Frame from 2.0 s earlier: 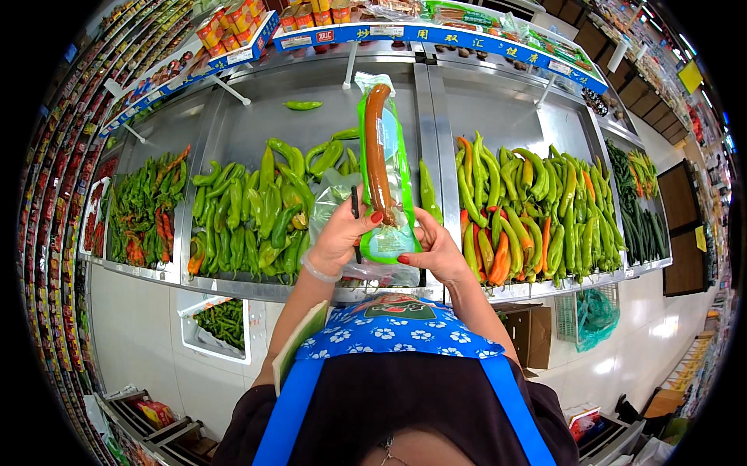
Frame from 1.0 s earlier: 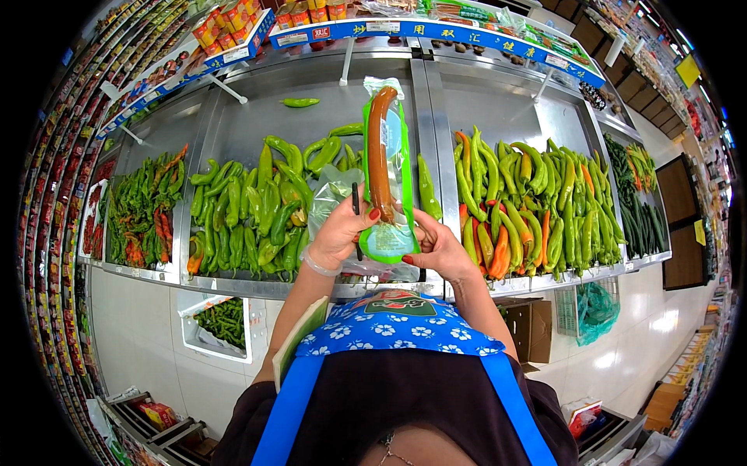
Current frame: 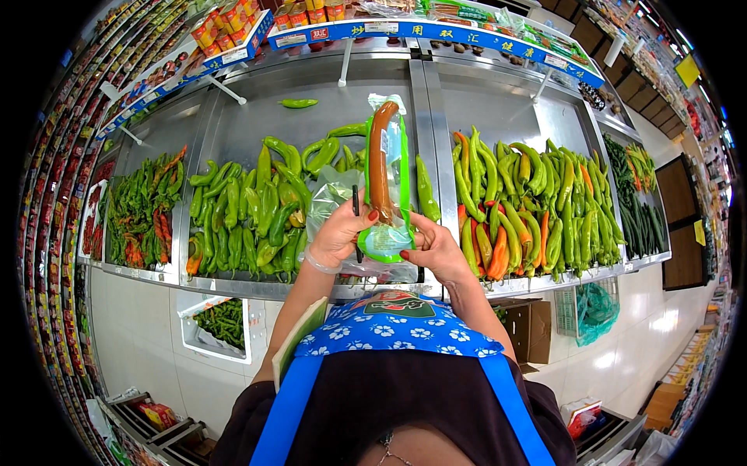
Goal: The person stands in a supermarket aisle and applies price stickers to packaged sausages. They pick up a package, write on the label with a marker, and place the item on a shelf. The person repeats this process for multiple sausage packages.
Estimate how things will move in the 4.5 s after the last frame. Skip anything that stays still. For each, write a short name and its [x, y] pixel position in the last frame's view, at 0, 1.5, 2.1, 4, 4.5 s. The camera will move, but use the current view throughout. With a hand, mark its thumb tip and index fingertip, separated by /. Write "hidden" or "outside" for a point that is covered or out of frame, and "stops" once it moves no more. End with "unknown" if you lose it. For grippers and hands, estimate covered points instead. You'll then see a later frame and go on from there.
sausage in green plastic package: [385, 178] [387, 173] [377, 172] [403, 205] [394, 212]
black marker pen: [356, 203] [355, 208] [349, 210] [353, 184] [346, 191]
left hand: [378, 212]/[384, 190] [382, 223]/[388, 193] [374, 220]/[376, 189] [379, 181]/[380, 167] [374, 179]/[364, 197]
right hand: [404, 258]/[398, 213] [406, 266]/[399, 218] [411, 263]/[395, 218] [419, 176]/[411, 173] [413, 176]/[403, 175]

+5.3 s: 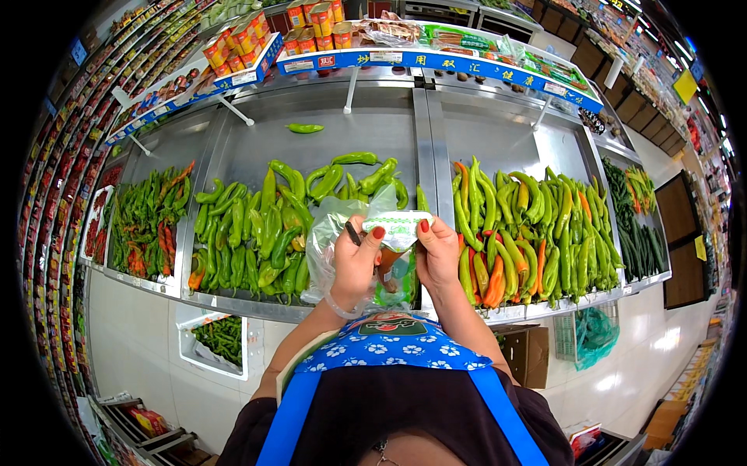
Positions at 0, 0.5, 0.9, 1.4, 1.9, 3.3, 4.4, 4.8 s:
sausage in green plastic package: [396, 249] [391, 251] [392, 252] [421, 201] [417, 220] [407, 225] [477, 213] [477, 213]
black marker pen: [354, 234] [348, 236] [353, 239] [386, 198] [386, 215] [348, 218] hidden hidden
left hand: [381, 226]/[376, 229] [372, 229]/[373, 229] [377, 229]/[374, 229] [405, 190]/[401, 195] [405, 208]/[397, 215] [352, 191]/[353, 184] [345, 217]/[345, 214] [353, 218]/[352, 214]
right hand: [423, 223]/[413, 219] [416, 230]/[409, 228] [418, 227]/[409, 224] [442, 192]/[436, 196] [435, 210]/[428, 212] [427, 260]/[422, 233] [467, 48]/[461, 31] [466, 53]/[462, 41]

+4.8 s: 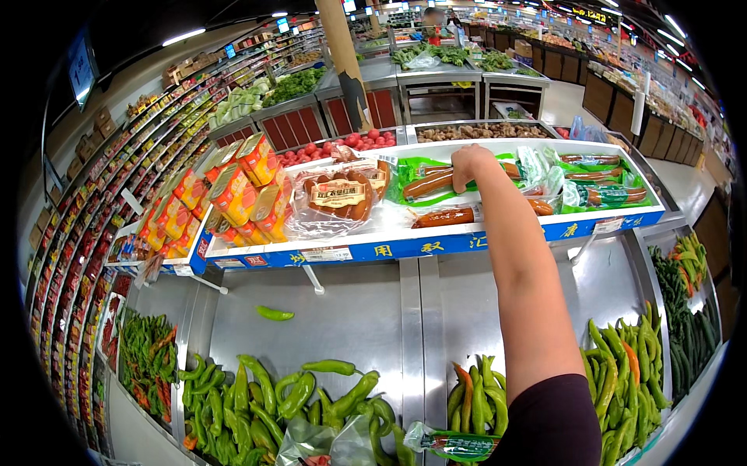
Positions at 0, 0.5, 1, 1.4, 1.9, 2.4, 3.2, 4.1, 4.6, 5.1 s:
bunch of green sausage packages: [453, 178] [469, 138] [465, 359] outside outside outside outside outside outside outside
black marker pen: hidden hidden [342, 462] outside hidden hidden hidden hidden hidden hidden
left hand: [314, 457]/[315, 449] [319, 459]/[320, 447] outside/[369, 440] outside outside outside outside outside outside outside
right hand: [467, 187]/[460, 162] [487, 137]/[480, 125] [481, 371]/[486, 318] outside outside outside outside outside outside outside

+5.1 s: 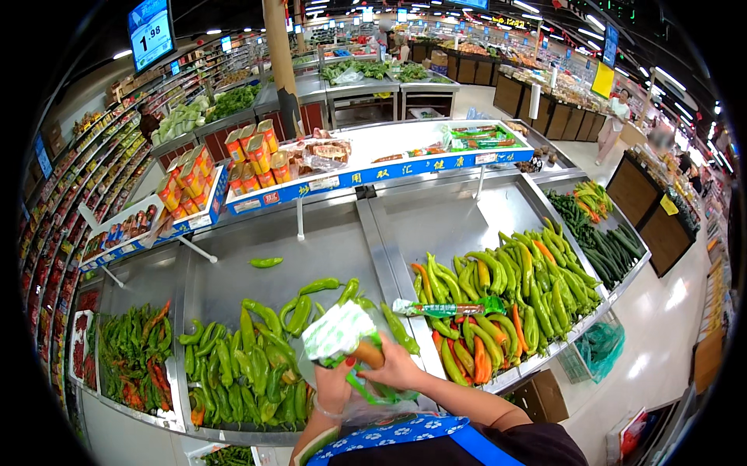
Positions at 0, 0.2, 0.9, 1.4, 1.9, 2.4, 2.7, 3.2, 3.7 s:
sausage in green plastic package: [449, 309] [449, 309] [449, 309] [449, 309] [450, 313] [457, 309] [417, 192] [396, 138] [396, 138]
bunch of green sausage packages: [356, 352] [358, 348] [400, 140] stops
black marker pen: hidden hidden hidden [346, 358] [349, 357] [352, 357] [343, 367] [329, 386] [330, 387]
yellow-green pepper: [483, 274] [483, 274] [483, 274] [483, 274] [483, 274] [483, 274] [483, 274] [483, 274] [450, 229]
left hand: [353, 360]/[334, 336] [347, 355]/[333, 334] [324, 354]/[324, 351] [345, 340]/[348, 339] [360, 320]/[363, 321] [352, 336]/[355, 335] [337, 349]/[339, 347] [323, 367]/[323, 363] [326, 365]/[328, 362]
right hand: [359, 379]/[366, 331] [368, 367]/[364, 325] [390, 171]/[386, 153] [461, 255]/[458, 249] [435, 332]/[426, 314] [441, 312]/[424, 300] [416, 188]/[397, 173] [392, 192]/[388, 179] [436, 252]/[433, 239]

